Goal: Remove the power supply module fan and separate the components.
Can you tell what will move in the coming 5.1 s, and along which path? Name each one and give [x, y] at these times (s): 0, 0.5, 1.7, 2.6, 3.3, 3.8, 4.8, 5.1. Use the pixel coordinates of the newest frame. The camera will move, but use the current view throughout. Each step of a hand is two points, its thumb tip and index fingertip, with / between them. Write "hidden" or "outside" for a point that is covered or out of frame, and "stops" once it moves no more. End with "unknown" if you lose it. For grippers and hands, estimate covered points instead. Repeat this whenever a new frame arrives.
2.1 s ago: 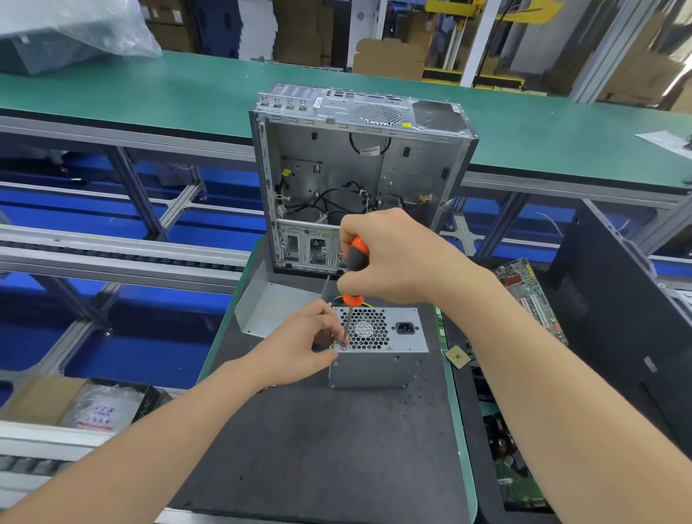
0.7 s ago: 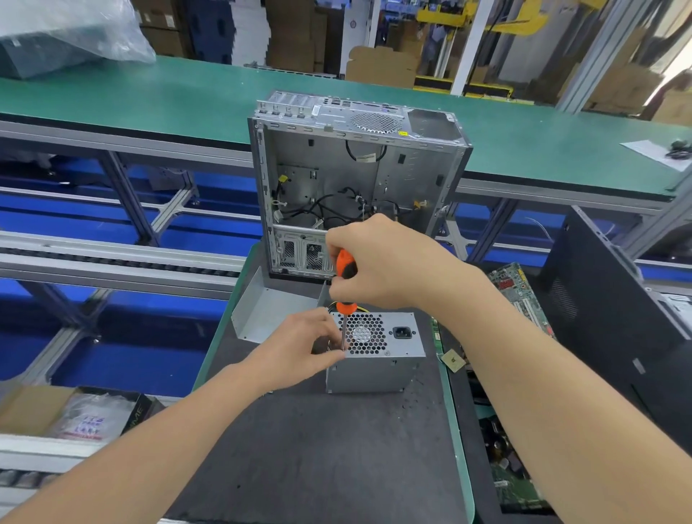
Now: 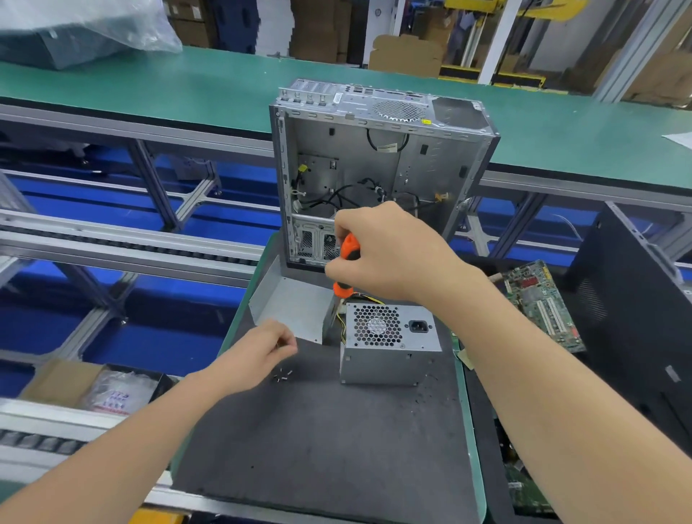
orange and black screwdriver: [345, 279] [341, 296] [444, 298] [426, 298] [418, 309] [429, 309] [430, 295] [427, 301]
small silver screw: [320, 358] [287, 372] hidden hidden hidden hidden hidden hidden
left hand: [291, 348]/[289, 352] [283, 370]/[289, 370] [373, 336]/[414, 336] [406, 336]/[409, 343] [406, 330]/[413, 349] stops
right hand: [332, 262]/[351, 251] [330, 280]/[347, 268] [431, 274]/[449, 267] [411, 250]/[443, 255] [409, 258]/[434, 259] [410, 252]/[454, 262] [432, 296]/[424, 286] [405, 245]/[447, 252]

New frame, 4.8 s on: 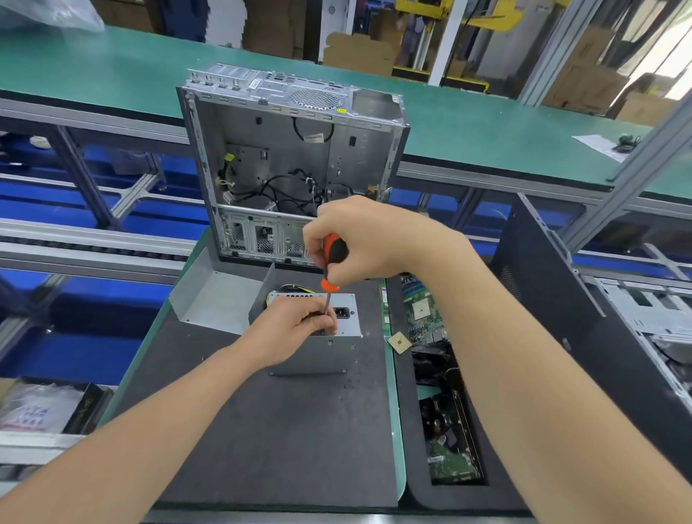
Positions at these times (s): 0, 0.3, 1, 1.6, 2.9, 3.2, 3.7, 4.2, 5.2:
orange and black screwdriver: [331, 277] [332, 283] [330, 282] [330, 279] [328, 276] [327, 277] [333, 279] [340, 266] [282, 272]
small silver screw: hidden hidden hidden hidden hidden [321, 331] [323, 330] [326, 327] [213, 367]
left hand: [326, 315]/[333, 331] [325, 316]/[333, 332] [328, 318]/[332, 332] [328, 319]/[333, 331] [321, 317]/[333, 326] [311, 324]/[333, 324] [321, 330]/[325, 330] [321, 326]/[317, 332] [207, 371]/[204, 376]
right hand: [333, 277]/[325, 267] [311, 229]/[347, 234] [313, 243]/[341, 243] [310, 231]/[342, 234] [306, 242]/[328, 238] [323, 269]/[314, 252] [326, 257]/[328, 246] [330, 242]/[332, 225] [273, 245]/[278, 233]

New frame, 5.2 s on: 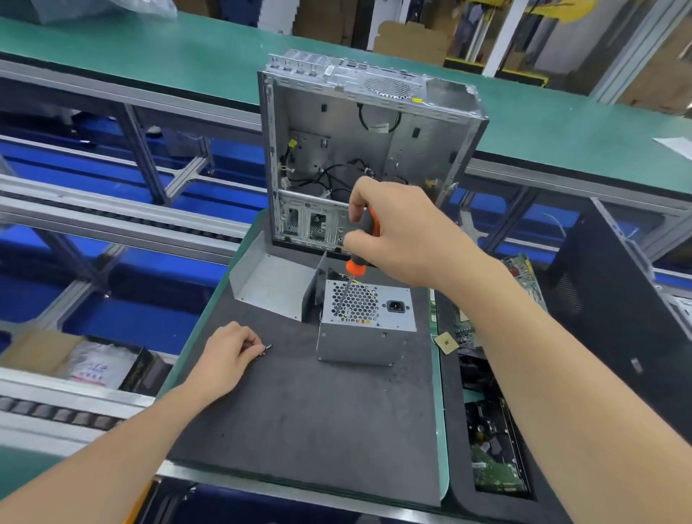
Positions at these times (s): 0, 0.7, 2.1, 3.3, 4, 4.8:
orange and black screwdriver: [358, 260] [404, 252] [361, 232] [339, 252] [436, 250] [421, 254]
black cooling fan: hidden [339, 272] [281, 186] [254, 256] [310, 250] [310, 250]
left hand: [260, 350]/[258, 354] [309, 280]/[327, 270] [292, 242]/[284, 193] [301, 269]/[304, 243] [370, 286]/[389, 297] [372, 292]/[380, 311]
right hand: [352, 233]/[357, 222] [404, 223]/[409, 213] [333, 193]/[328, 187] [308, 224]/[313, 217] [442, 200]/[455, 210] [420, 208]/[434, 215]

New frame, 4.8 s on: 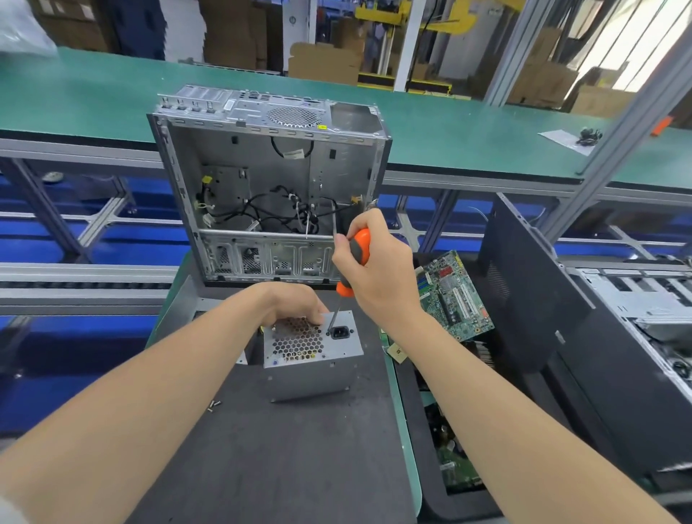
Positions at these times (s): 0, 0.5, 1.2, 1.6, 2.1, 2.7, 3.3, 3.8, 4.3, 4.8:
orange and black screwdriver: [347, 280] [343, 279] [340, 283] [335, 282] [349, 280] [348, 284] [347, 282] [338, 281] [334, 275] [327, 278]
left hand: [313, 320]/[323, 340] [313, 321]/[319, 334] [324, 330]/[327, 332] [323, 333]/[327, 331] [321, 336]/[330, 326] [326, 337]/[333, 330] [325, 336]/[331, 331] [324, 336]/[336, 328] [331, 331]/[330, 326] [330, 329]/[329, 332]
right hand: [338, 235]/[352, 239] [336, 233]/[349, 239] [324, 244]/[339, 241] [319, 247]/[335, 242] [346, 238]/[358, 241] [342, 241]/[354, 243] [342, 241]/[353, 242] [320, 238]/[345, 242] [312, 252]/[347, 246] [308, 254]/[335, 243]

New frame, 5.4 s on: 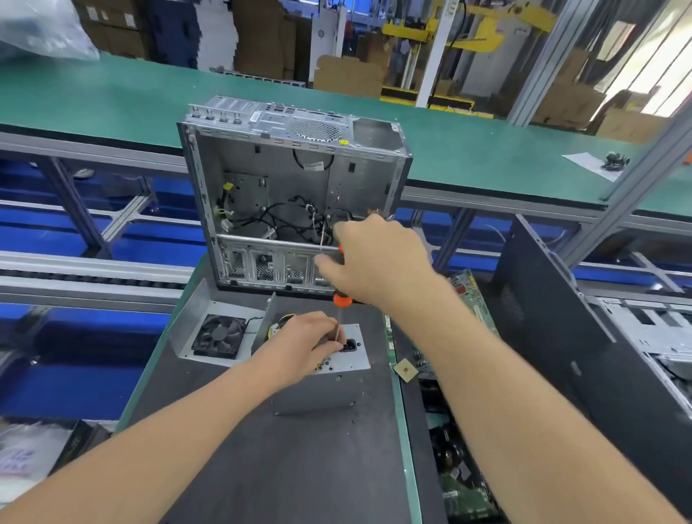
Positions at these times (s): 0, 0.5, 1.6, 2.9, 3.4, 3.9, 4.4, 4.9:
right hand: [327, 256]/[355, 254] [348, 291]/[336, 284] [355, 291]/[347, 290] [341, 278]/[342, 270] [332, 262]/[349, 258] [325, 244]/[366, 255] [325, 240]/[370, 253] [326, 267]/[353, 254]

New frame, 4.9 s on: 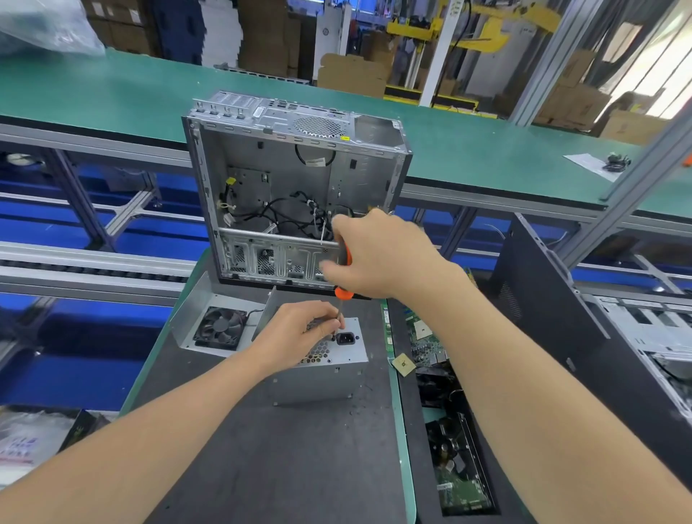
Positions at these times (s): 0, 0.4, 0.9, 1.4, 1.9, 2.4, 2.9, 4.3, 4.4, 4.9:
orange and black screwdriver: [344, 286] [343, 287] [346, 289] [348, 292] [347, 291] [348, 291] [353, 284] [367, 293] [379, 296] [385, 299]
left hand: [334, 322]/[341, 329] [336, 311]/[347, 292] [341, 301]/[351, 292] [342, 293]/[352, 284] [343, 293]/[356, 296] [335, 341]/[337, 334] [333, 328]/[326, 328] [329, 307]/[349, 309] [340, 318]/[366, 326] [329, 321]/[355, 336]
right hand: [325, 259]/[352, 247] [336, 276]/[335, 264] [326, 247]/[357, 252] [309, 249]/[361, 248] [323, 272]/[341, 258] [334, 271]/[349, 260] [341, 258]/[360, 251] [363, 264]/[383, 263] [375, 267]/[395, 267] [385, 270]/[406, 270]

